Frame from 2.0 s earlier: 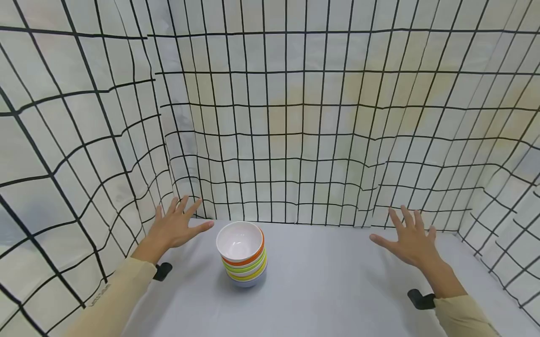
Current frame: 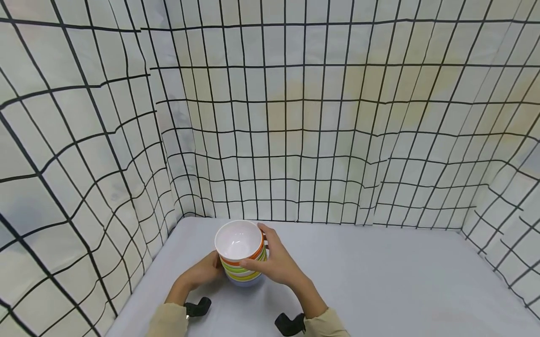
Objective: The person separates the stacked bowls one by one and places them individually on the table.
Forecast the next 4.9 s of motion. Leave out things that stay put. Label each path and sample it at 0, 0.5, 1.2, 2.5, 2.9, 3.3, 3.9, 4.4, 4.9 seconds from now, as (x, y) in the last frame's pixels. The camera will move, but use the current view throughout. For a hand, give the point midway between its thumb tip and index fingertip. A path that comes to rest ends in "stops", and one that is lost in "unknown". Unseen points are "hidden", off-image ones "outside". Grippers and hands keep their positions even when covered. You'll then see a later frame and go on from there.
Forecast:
white bowl: (238, 241) (238, 240) (238, 240) (243, 231) (256, 228) (280, 228) (320, 235) (345, 231) (363, 230)
left hand: (224, 261) (227, 267) (230, 266) stops
right hand: (239, 239) (234, 238) (231, 237) (237, 228) (250, 224) (273, 227) (311, 235) (336, 230) (355, 229)

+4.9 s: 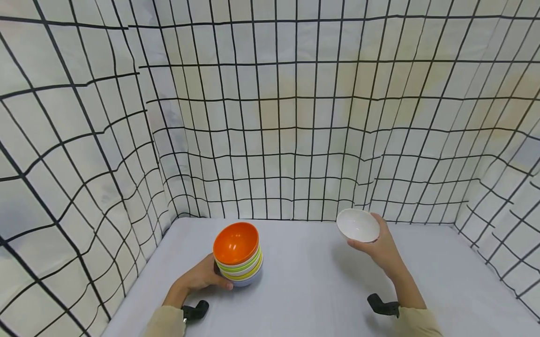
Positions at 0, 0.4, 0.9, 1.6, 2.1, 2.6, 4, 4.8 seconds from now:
white bowl: (358, 227) (372, 232) (376, 240) stops
right hand: (350, 226) (362, 232) (368, 240) (371, 237) (372, 237) (371, 236) (373, 236) (373, 218)

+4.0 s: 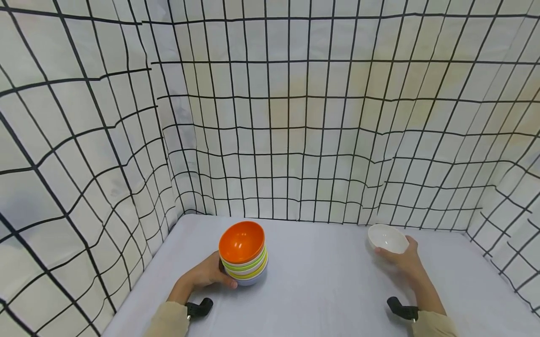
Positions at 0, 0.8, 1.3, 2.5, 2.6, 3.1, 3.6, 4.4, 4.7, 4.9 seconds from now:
right hand: (382, 240) (382, 221) (346, 220) (262, 260) (259, 257) (242, 245) (235, 239) stops

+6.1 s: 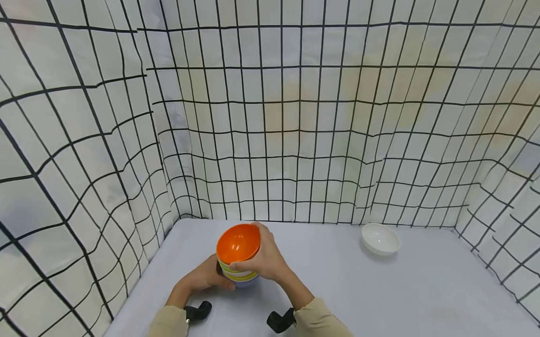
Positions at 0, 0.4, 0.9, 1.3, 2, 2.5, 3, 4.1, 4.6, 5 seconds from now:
orange bowl: (238, 244) (239, 242) (249, 236) (264, 237) (305, 235) (320, 233) (329, 235) (335, 241) stops
right hand: (231, 240) (232, 237) (240, 235) (255, 236) (296, 234) (309, 231) (319, 233) (327, 241) stops

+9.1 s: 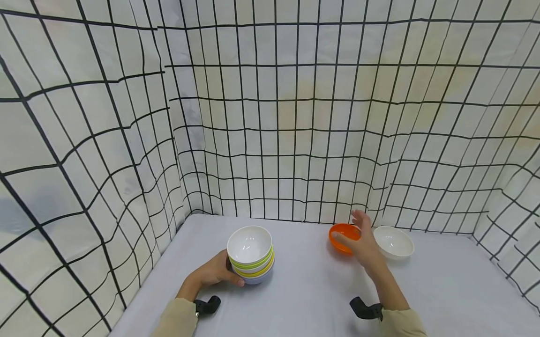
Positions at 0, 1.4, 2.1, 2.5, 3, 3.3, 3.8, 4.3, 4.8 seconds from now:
white bowl: (250, 245) (250, 245) (249, 244) (250, 245) (250, 245) (250, 243) (257, 237) (262, 235) (273, 232)
right hand: (333, 220) (250, 242) (245, 242) (243, 241) (243, 241) (244, 239) (250, 234) (255, 232) (265, 229)

